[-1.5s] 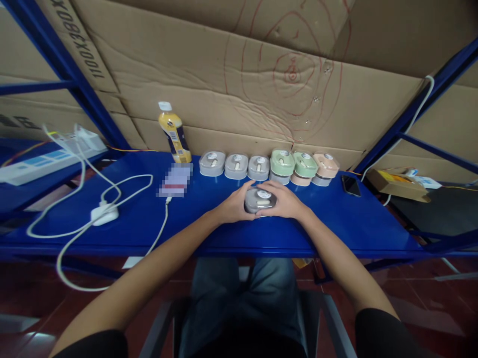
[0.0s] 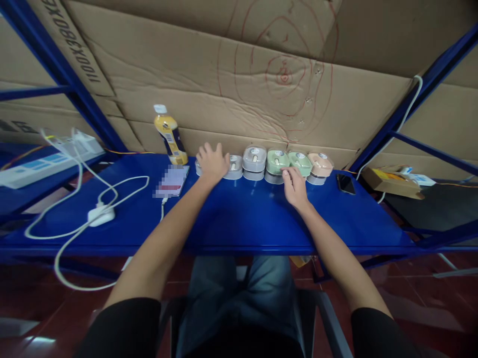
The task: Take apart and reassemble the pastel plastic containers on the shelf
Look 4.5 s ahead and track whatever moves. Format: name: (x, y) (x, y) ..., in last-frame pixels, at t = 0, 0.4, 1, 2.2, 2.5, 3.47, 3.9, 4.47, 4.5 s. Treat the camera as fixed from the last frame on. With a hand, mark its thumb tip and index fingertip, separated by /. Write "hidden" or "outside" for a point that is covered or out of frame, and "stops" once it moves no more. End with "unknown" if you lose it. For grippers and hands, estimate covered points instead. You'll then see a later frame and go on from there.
grey plastic container: (206, 165) (206, 169) (253, 198) (248, 196) (253, 197) (252, 200) (226, 152) (231, 156) (231, 156)
clear plastic lid: hidden hidden (255, 195) (265, 190) (256, 195) (254, 195) hidden hidden hidden
left hand: (228, 155)/(220, 147) (218, 177)/(210, 168) (253, 217)/(259, 185) (248, 209)/(247, 181) (253, 215)/(251, 180) (250, 216)/(251, 183) (235, 162)/(210, 146) (229, 154)/(223, 151) (229, 154)/(222, 150)
right hand: (284, 171)/(277, 172) (280, 173)/(275, 176) (247, 217)/(249, 182) (261, 204)/(261, 178) (248, 215)/(247, 184) (252, 204)/(251, 182) (332, 160)/(334, 157) unknown

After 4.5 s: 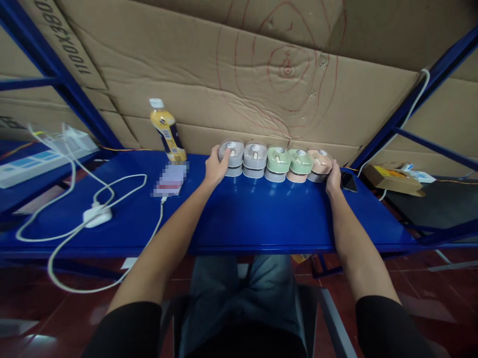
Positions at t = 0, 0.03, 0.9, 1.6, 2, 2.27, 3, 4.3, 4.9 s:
grey plastic container: (255, 155) (255, 155) (230, 154) stops
grey plastic container: (232, 153) (231, 153) (205, 153) stops
grey plastic container: (233, 170) (233, 170) (209, 171) stops
grey plastic container: (253, 172) (253, 172) (230, 172) stops
green plastic container: (279, 159) (279, 159) (255, 157) stops
grey plastic container: (276, 176) (276, 176) (253, 175) stops
green plastic container: (301, 161) (301, 161) (278, 159) stops
pink plastic container: (297, 177) (296, 177) (275, 176) stops
pink plastic container: (320, 161) (320, 161) (300, 158) (255, 195) (256, 198) (258, 197) (248, 188) (287, 205) (317, 170)
grey plastic container: (317, 177) (317, 177) (295, 170) stops
clear plastic lid: hidden hidden hidden (255, 190) (258, 194) (280, 181) (282, 180) (289, 200) hidden
left hand: (229, 151)/(223, 147) (229, 151)/(222, 147) (201, 149)/(189, 142) (253, 211)/(251, 176) (259, 216)/(253, 178) (257, 210)/(261, 195) (249, 198)/(248, 181) (258, 211)/(255, 181) (257, 208)/(257, 187)

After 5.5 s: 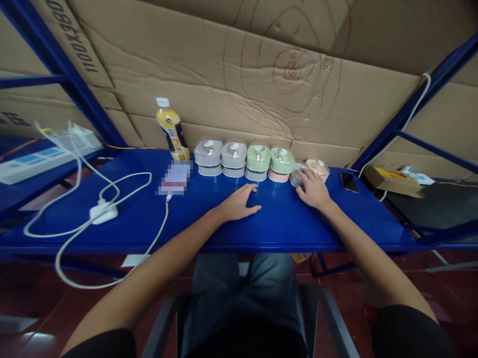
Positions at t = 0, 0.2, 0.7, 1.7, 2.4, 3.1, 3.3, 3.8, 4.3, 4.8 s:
green plastic container: (282, 159) (282, 159) (282, 159) (282, 159) (282, 159) (282, 159) (282, 159) (280, 159) (283, 161) (264, 188)
grey plastic container: (298, 175) (305, 190) (258, 198) (252, 186) (259, 198) (304, 196) (302, 182) (301, 178) (299, 173) (298, 168)
clear plastic lid: hidden hidden (259, 195) (289, 187) (261, 195) hidden hidden hidden hidden hidden
left hand: (261, 207)/(260, 187) (262, 208)/(260, 187) (260, 219)/(258, 180) (251, 194)/(249, 183) (260, 217)/(257, 177) (259, 207)/(260, 185) (260, 206)/(260, 186) (259, 205)/(260, 189) (259, 204)/(260, 190) (250, 186)/(254, 178)
right hand: (298, 186)/(298, 173) (300, 191)/(312, 182) (252, 208)/(254, 184) (281, 195)/(284, 181) (254, 210)/(249, 185) (298, 209)/(310, 191) (298, 192)/(311, 177) (282, 175)/(285, 152) (289, 173)/(288, 154) (275, 196)/(272, 176)

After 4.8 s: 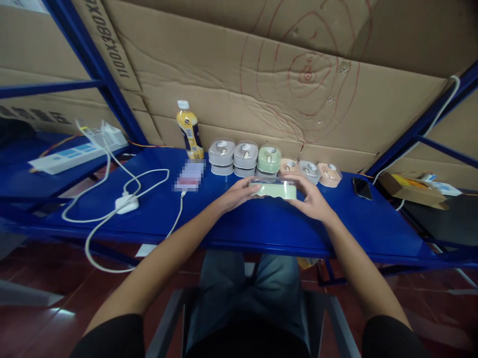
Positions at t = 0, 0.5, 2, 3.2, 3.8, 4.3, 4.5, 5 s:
green plastic container: (274, 189) (265, 195) (271, 199) (329, 164) (333, 166) stops
pink plastic container: (290, 168) (290, 168) (290, 168) (290, 168) (288, 170) (272, 197) (263, 198) (282, 195)
clear plastic lid: hidden hidden hidden hidden hidden hidden (269, 197) (295, 182)
left hand: (261, 186)/(264, 179) (265, 212)/(263, 181) (266, 217)/(266, 179) (267, 204)/(264, 179) (266, 204)/(265, 182) (269, 218)/(266, 179) (268, 218)/(266, 180) (268, 206)/(268, 201)
right hand: (285, 198)/(283, 177) (263, 215)/(261, 182) (266, 213)/(264, 184) (323, 165)/(343, 162) (276, 188)/(284, 171) (270, 211)/(273, 182) (261, 217)/(262, 184) (291, 189)/(292, 178)

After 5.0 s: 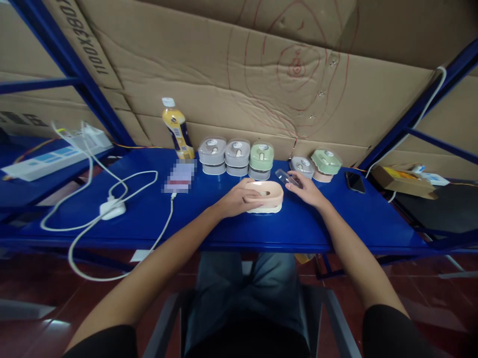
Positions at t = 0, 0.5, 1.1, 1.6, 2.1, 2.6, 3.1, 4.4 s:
green plastic container: (261, 156) (261, 156) (261, 156) (261, 156) (261, 156) (260, 156) (269, 167) (256, 185)
pink plastic container: (264, 194) (261, 195) (263, 197) (288, 195) (282, 167) hidden hidden (282, 165)
clear plastic lid: (289, 179) (284, 183) (265, 194) hidden hidden hidden hidden hidden
left hand: (261, 204)/(262, 199) (261, 207)/(258, 179) (262, 217)/(259, 174) (259, 201)/(258, 179) (259, 199)/(258, 181) (258, 199)/(259, 182) (246, 173)/(251, 172) (255, 197)/(255, 188)
right hand: (284, 186)/(286, 175) (278, 196)/(278, 175) (258, 212)/(255, 184) (284, 211)/(292, 188) (285, 170)/(290, 163) (263, 174)/(260, 152) (279, 178)/(282, 158) (286, 185)/(286, 175)

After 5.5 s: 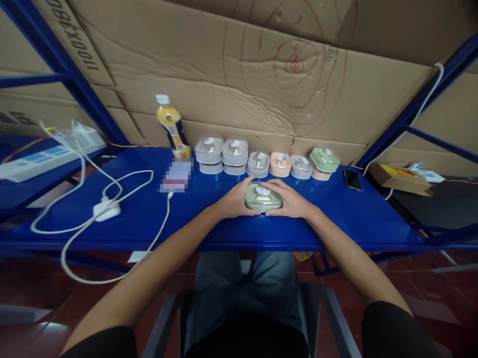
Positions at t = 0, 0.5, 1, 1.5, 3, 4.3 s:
green plastic container: (264, 197) (302, 148) (299, 154) (304, 156) stops
grey plastic container: (258, 164) (258, 164) (258, 164) (253, 173) (268, 189) (262, 193)
clear plastic lid: hidden hidden hidden (258, 169) (290, 167) (260, 189)
left hand: (260, 215)/(257, 176) (258, 200)/(254, 175) (257, 199)/(254, 179) (249, 187)/(246, 173) (257, 203)/(261, 193) (259, 209)/(254, 174)
right hand: (265, 216)/(260, 184) (295, 155)/(310, 143) (287, 156)/(299, 146) (253, 189)/(257, 174) (282, 173)/(285, 161) (258, 206)/(252, 181)

